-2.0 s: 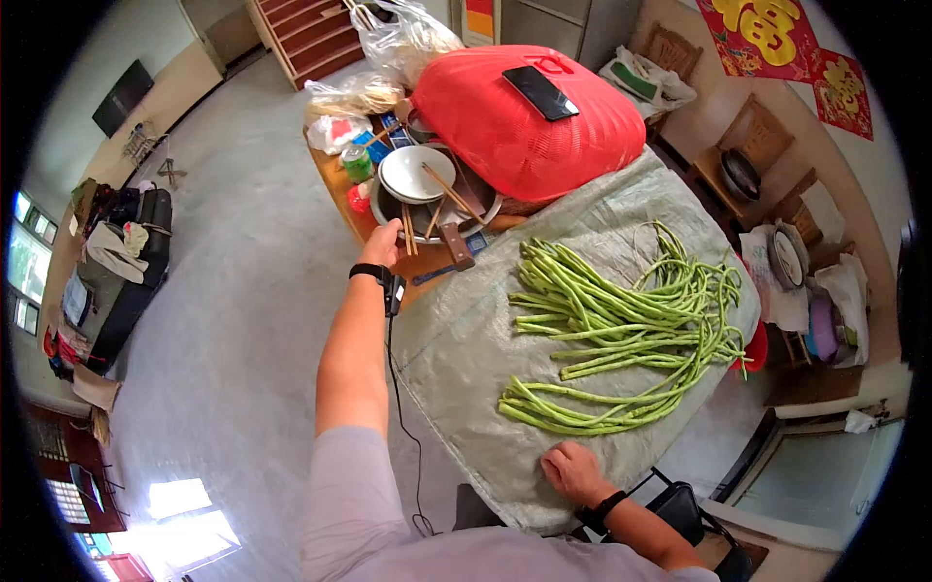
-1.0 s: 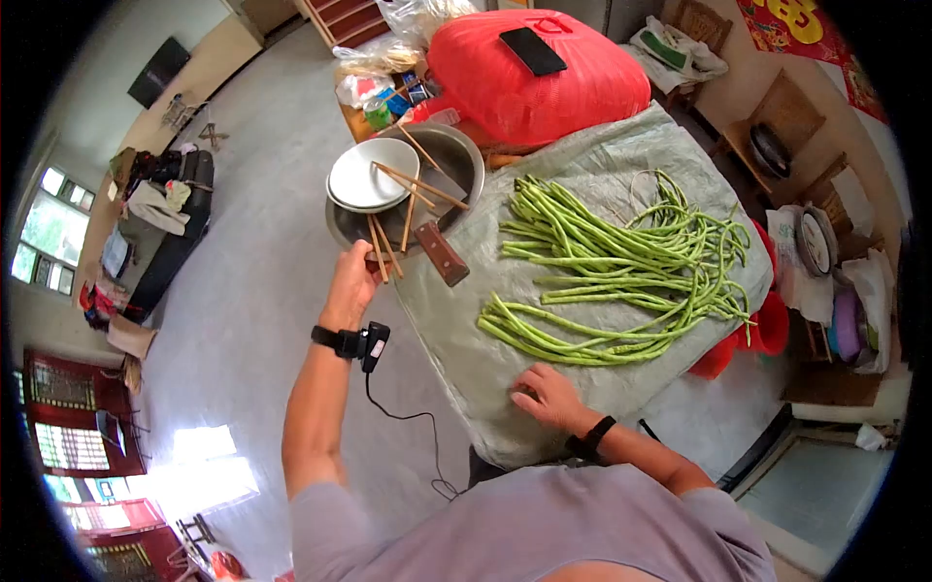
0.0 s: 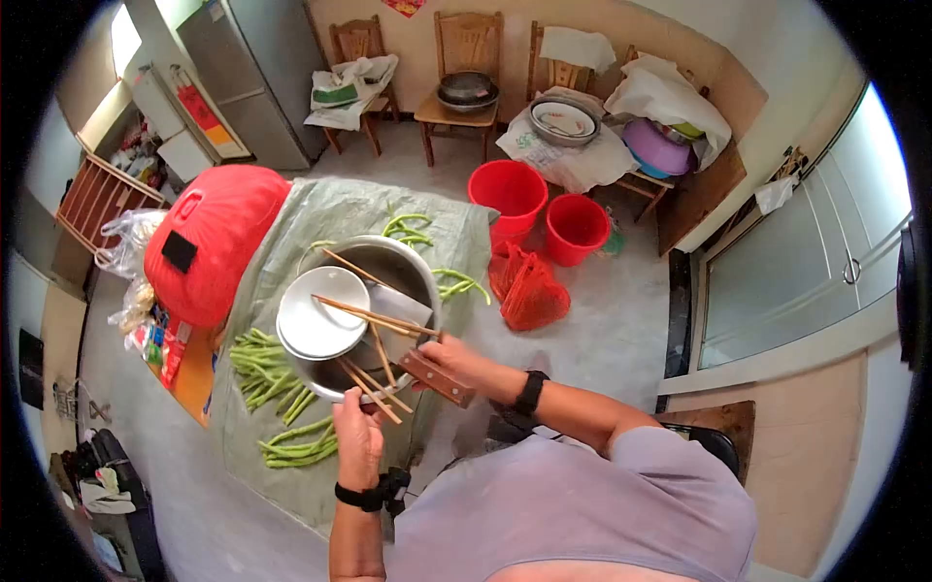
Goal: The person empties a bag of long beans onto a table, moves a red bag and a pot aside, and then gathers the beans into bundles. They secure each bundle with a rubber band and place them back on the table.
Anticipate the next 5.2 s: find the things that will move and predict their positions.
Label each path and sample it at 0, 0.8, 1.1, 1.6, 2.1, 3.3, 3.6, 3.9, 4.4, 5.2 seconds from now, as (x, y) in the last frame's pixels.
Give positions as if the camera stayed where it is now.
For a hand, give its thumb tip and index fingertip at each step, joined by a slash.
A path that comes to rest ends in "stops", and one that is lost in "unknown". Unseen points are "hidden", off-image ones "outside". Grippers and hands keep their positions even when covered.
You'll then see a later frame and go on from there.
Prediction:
metal basin with bowls, chopsticks and cleaver: (360, 317) (582, 151) (591, 126) (570, 103) (559, 116) stops
left hand: (355, 386)/(363, 388) (481, 264)/(476, 270) (494, 251)/(488, 258) (546, 231)/(535, 244) (567, 229)/(557, 242) (297, 451)/(306, 458) (285, 452)/(298, 461) (290, 449)/(296, 455) (275, 507)/(274, 491) (263, 516)/(264, 495)
right hand: (416, 352)/(408, 349) (606, 194)/(600, 195) (612, 163)/(606, 166) (589, 127)/(583, 131) (574, 131)/(569, 136) (467, 285)/(462, 294) (440, 289)/(437, 297) (398, 316)/(394, 323) (314, 421)/(304, 413) (294, 437)/(287, 426)

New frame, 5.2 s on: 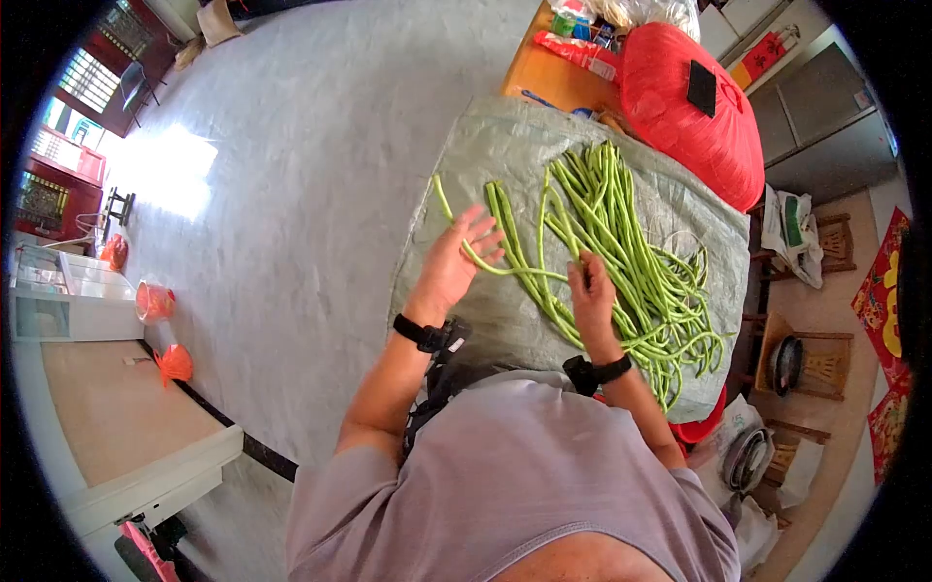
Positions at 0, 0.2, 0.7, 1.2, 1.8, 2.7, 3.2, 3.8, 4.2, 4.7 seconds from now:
bundle of long green beans: (527, 274) (516, 269) (500, 278) (487, 311) (499, 310) (502, 301) (507, 298) (504, 289) (515, 299) (512, 307)
left hand: (460, 216)/(480, 209) (470, 223)/(492, 219) (463, 228)/(489, 220) (457, 254)/(468, 255) (472, 252)/(481, 256) (474, 248)/(483, 251) (477, 240)/(490, 241) (477, 243)/(489, 241) (483, 243)/(488, 252) (487, 250)/(492, 251)
right hand: (568, 268)/(576, 255) (526, 294)/(529, 274) (514, 306)/(513, 288) (525, 288)/(533, 272) (520, 286)/(523, 279) (517, 280)/(527, 269) (520, 279)/(531, 268) (512, 300)/(517, 285) (581, 274)/(589, 255) (582, 275)/(588, 262)

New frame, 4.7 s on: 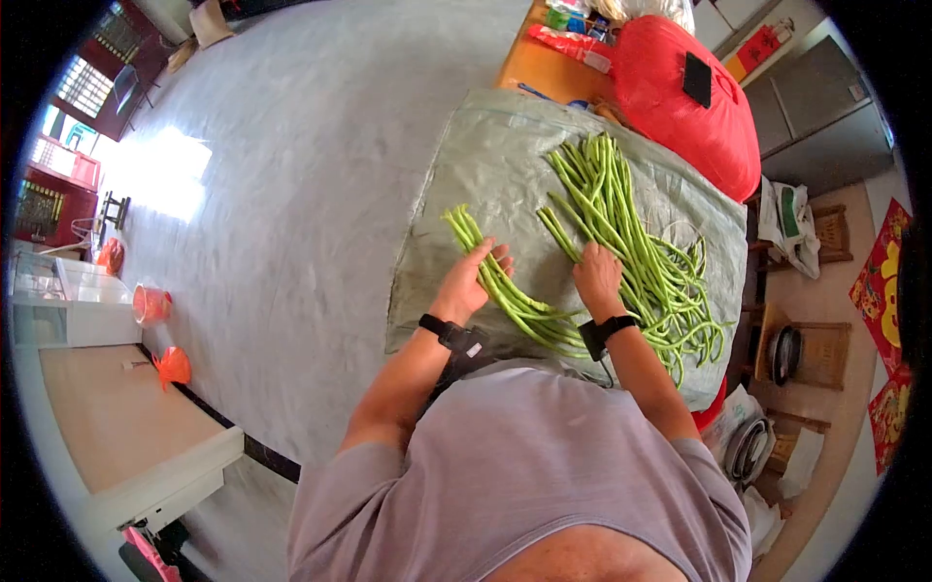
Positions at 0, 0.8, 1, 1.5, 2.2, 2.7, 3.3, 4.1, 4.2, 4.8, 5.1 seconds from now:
bundle of long green beans: (513, 298) (515, 298) (517, 299) (521, 303) (528, 303) (528, 305) (527, 296) (536, 272) (540, 275) (576, 296) (587, 293)
left hand: (486, 241)/(492, 243) (495, 241)/(515, 242) (497, 243)/(511, 246) (498, 246)/(506, 246) (508, 250)/(511, 248) (508, 249)/(519, 252) (510, 241)/(522, 240) (515, 227)/(522, 227) (528, 239)/(534, 236) (520, 219)/(516, 228) (505, 214)/(502, 223)
right hand: (582, 265)/(587, 253) (516, 271)/(518, 251) (524, 267)/(526, 250) (548, 269)/(547, 253) (578, 269)/(597, 259) (554, 285)/(557, 268) (536, 274)/(537, 260) (534, 298)/(546, 270) (538, 300)/(547, 271) (612, 340)/(623, 318) (676, 356)/(683, 338)

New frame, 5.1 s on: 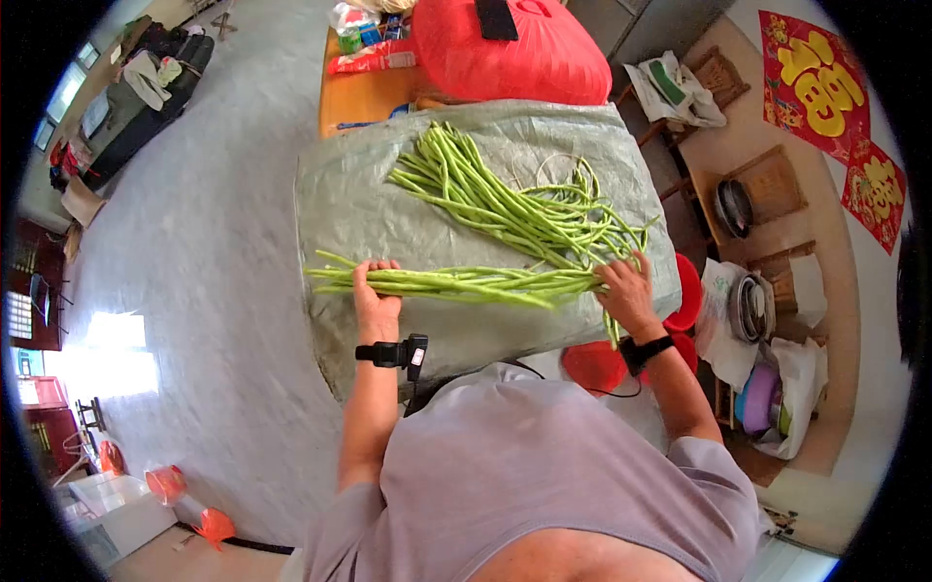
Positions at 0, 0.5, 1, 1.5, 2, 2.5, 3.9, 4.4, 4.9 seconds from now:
bundle of long green beans: (478, 285) (466, 297) (458, 297) (401, 301) (396, 302) (390, 246) (421, 277) (410, 281) (396, 276)
thin pale tying string: (555, 166) (558, 164) (506, 189) (434, 226) (408, 249) hidden (422, 262) (359, 253) (351, 266)
left hand: (367, 259)/(369, 268) (372, 267)/(377, 275) (373, 267)/(378, 272) (379, 273)/(381, 262) (380, 278)/(386, 268) (382, 262)/(398, 255) (401, 239)/(438, 252) (373, 233)/(390, 246) (356, 253)/(374, 254)
right hand: (603, 288)/(600, 268) (571, 179)/(566, 171) (565, 138)/(565, 137) (437, 212)/(437, 212) (394, 255)/(396, 247) (342, 285)/(344, 277) (397, 231)/(387, 231) (384, 273)/(389, 237) (382, 276)/(381, 240)

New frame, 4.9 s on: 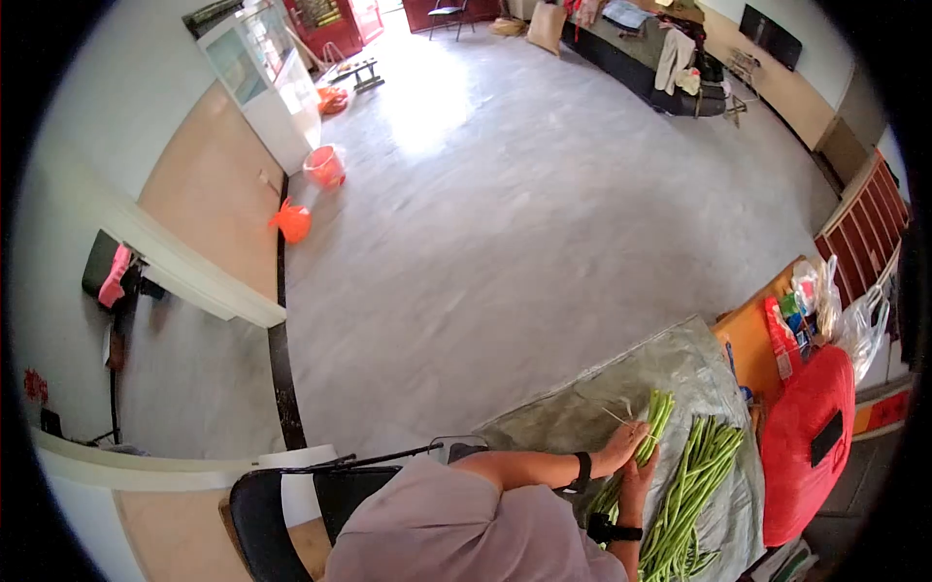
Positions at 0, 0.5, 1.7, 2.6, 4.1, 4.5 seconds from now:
bundle of long green beans: (629, 463) (602, 478) (593, 481) (584, 475) (598, 477) (620, 475)
thin pale tying string: (629, 416) (631, 431) (630, 431) (636, 434) (642, 436) (657, 438)
left hand: (647, 426)/(643, 435) (634, 431)/(632, 431) (629, 431)/(630, 430) (633, 434)/(628, 431) (644, 419)/(644, 430) (667, 413)/(665, 429)
right hand: (630, 454)/(655, 439) (618, 452)/(645, 435) (633, 458)/(635, 454) (644, 439)/(643, 435) (632, 471)/(656, 460) (617, 519)/(655, 498)

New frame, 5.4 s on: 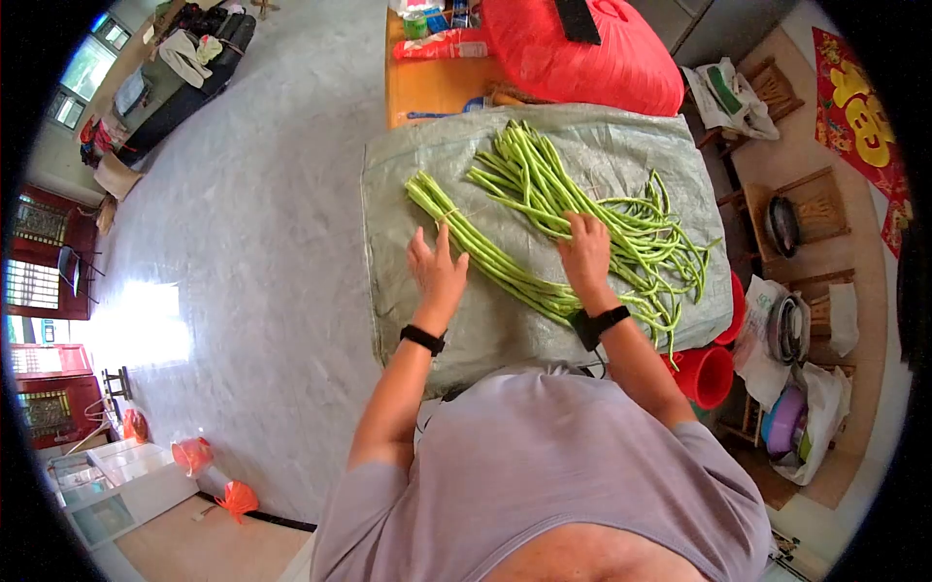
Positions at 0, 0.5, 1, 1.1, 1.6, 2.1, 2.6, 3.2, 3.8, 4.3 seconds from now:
single long green bean: (546, 217) (552, 220) (552, 283) (559, 282) (535, 317) (538, 296) (520, 325) (527, 324) (544, 325) (542, 318)
single long green bean: hidden hidden hidden hidden hidden hidden (600, 211) (570, 197) (557, 298) (556, 302)
left hand: (460, 253)/(444, 228) (484, 287)/(485, 278) (453, 252)/(474, 239) (445, 251)/(466, 244) (351, 339)/(368, 353) (360, 329)/(374, 343) (383, 293)/(400, 289) (435, 260)/(463, 250) (483, 246)/(504, 253) (478, 234)/(497, 227)
right hand: (557, 242)/(563, 217) (554, 249)/(558, 242) (546, 323)/(547, 314) (555, 326)/(557, 314) (615, 277)/(622, 267) (637, 255)/(641, 249) (633, 251)/(644, 230) (604, 235)/(604, 233) (597, 339)/(587, 327) (615, 348)/(608, 339)

